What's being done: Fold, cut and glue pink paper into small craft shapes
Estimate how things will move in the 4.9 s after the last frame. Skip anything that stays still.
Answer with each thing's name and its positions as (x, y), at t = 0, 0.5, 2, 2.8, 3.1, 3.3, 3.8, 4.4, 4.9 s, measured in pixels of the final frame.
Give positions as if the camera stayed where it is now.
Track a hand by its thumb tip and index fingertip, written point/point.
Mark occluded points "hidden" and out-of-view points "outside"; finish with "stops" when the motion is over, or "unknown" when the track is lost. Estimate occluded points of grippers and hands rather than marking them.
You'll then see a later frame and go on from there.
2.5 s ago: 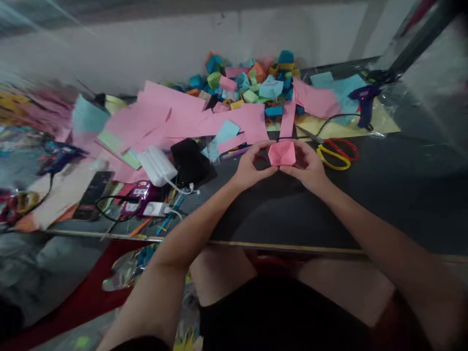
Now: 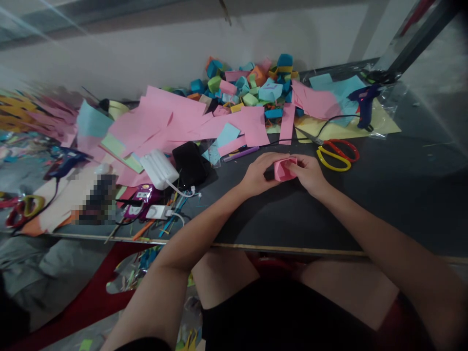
small folded pink paper cup: (284, 170) (285, 169) (281, 169) (281, 170) (282, 169) (282, 169) (278, 169) (271, 182) (280, 166)
left hand: (285, 179)/(290, 158) (287, 186)/(288, 155) (278, 176)/(272, 176) (279, 174)/(274, 176) (279, 172)/(275, 176) (278, 173)/(274, 177) (269, 172)/(271, 173) (269, 165)/(271, 173) (278, 175)/(274, 173)
right hand: (281, 161)/(281, 162) (280, 164)/(282, 162) (284, 170)/(283, 176) (284, 170)/(285, 176) (285, 170)/(286, 177) (285, 170)/(285, 179) (287, 162)/(282, 167) (282, 185)/(276, 182) (280, 175)/(281, 175)

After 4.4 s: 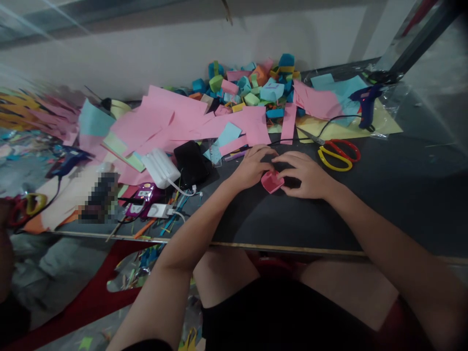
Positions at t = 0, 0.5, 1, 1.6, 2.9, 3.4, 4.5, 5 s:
small folded pink paper cup: (272, 181) (281, 166) (283, 164) (281, 163) (282, 162) (281, 161) (282, 168) (280, 166)
dark blue hot glue gun: (367, 100) (367, 100) (367, 100) (367, 100) (367, 100) (367, 100) (368, 96) (377, 82)
left hand: (270, 165)/(273, 173) (279, 175)/(276, 173) (279, 173)/(274, 173) (278, 169)/(278, 171) (276, 170)/(279, 144) (278, 169)/(275, 145) (283, 179)/(280, 152) (283, 176)/(277, 150)
right hand: (284, 184)/(277, 182) (281, 174)/(283, 175) (282, 172)/(280, 175) (284, 167)/(281, 171) (321, 141)/(315, 138) (299, 153)/(296, 145) (351, 122)/(357, 109) (357, 87)/(361, 74)

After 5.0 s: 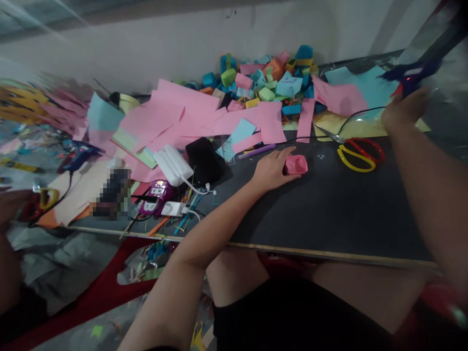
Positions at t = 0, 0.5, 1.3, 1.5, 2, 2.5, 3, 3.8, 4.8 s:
dark blue hot glue gun: (408, 76) (377, 104) (325, 151) (324, 150) (327, 144) (318, 147) (317, 147) (320, 147) (325, 145)

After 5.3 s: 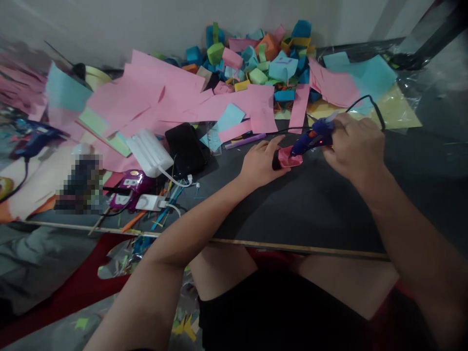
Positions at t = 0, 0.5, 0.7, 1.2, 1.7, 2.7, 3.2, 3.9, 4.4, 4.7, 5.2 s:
right hand: (323, 141)/(317, 127) (324, 143)/(318, 130) (325, 141)/(318, 132) (325, 142)/(317, 131) (322, 143)/(312, 130) (321, 143)/(313, 132) (321, 142)/(318, 132) (319, 141)/(313, 134) stops

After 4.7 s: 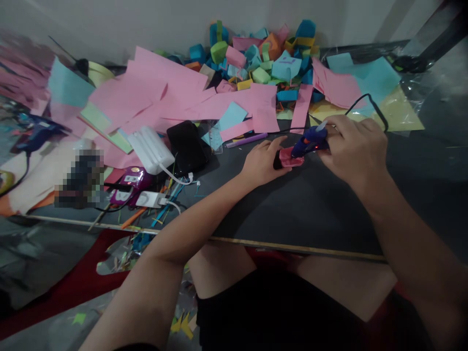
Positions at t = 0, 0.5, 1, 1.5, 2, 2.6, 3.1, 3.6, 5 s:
dark blue hot glue gun: (312, 140) (311, 141) (312, 141) (313, 140) (313, 141) (309, 144) (309, 143) (306, 144) (378, 119)
right hand: (323, 141)/(316, 136) (323, 142)/(313, 135) (323, 141)/(317, 134) (324, 141)/(317, 133) (324, 140)/(313, 134) (320, 143)/(310, 135) (319, 140)/(311, 134) (316, 139)/(304, 133) (367, 129)/(404, 103)

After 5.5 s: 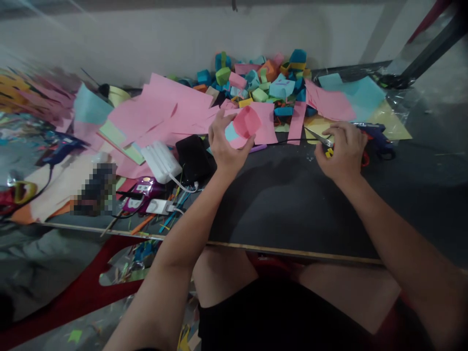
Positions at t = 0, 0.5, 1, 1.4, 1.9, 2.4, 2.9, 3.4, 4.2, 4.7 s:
small folded pink paper cup: (246, 123) (243, 127) (235, 133) stops
square pink paper sheet: hidden hidden hidden hidden (313, 90) (315, 102) (276, 127) (290, 165) (280, 173) (279, 177)
left hand: (255, 137)/(234, 108) (248, 136)/(225, 110) (237, 142)/(213, 120) (263, 145)/(246, 124) (274, 155)/(280, 142) (274, 153)/(281, 143) (275, 156)/(268, 141) (267, 174)/(281, 167) (274, 166)/(269, 150) (273, 171)/(265, 150)
right hand: (319, 144)/(317, 132) (315, 148)/(313, 145) (303, 157)/(299, 158) (306, 144)/(303, 146) (306, 99)/(312, 97) (303, 79)/(311, 80) (299, 132)/(295, 136) (291, 194)/(287, 184) (279, 179)/(282, 179) (276, 191)/(278, 193)

